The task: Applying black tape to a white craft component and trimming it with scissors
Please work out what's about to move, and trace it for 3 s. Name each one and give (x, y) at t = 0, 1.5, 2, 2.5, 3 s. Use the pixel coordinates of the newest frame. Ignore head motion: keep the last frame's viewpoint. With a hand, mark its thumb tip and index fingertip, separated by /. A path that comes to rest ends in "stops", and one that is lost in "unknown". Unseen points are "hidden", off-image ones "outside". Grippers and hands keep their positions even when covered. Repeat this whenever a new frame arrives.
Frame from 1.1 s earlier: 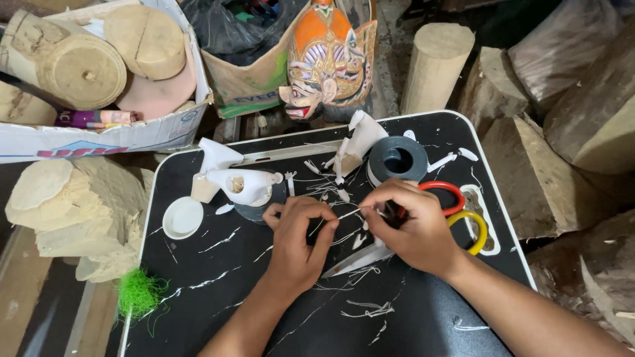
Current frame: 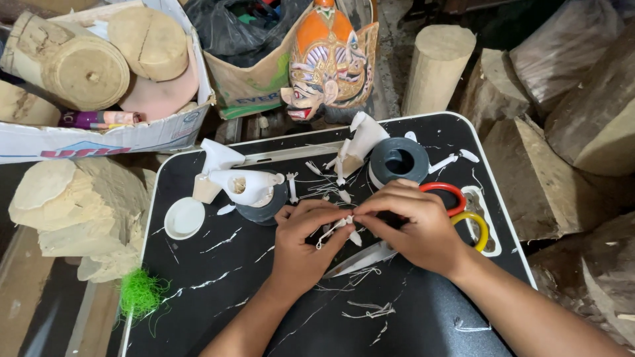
small white craft piece with string: (335, 227) (319, 232) (312, 232) (310, 231) (303, 224)
scissors with red and yellow handles: (389, 248) (389, 248) (389, 248) (399, 246) (405, 255)
left hand: (352, 225)/(348, 206) (349, 223)/(345, 213) (340, 215)/(338, 215) (336, 212)/(336, 216) (326, 206)/(327, 210)
right hand: (356, 216)/(353, 213) (360, 207)/(357, 205) (412, 235)/(393, 209) (446, 240)/(423, 226) (452, 279)/(416, 247)

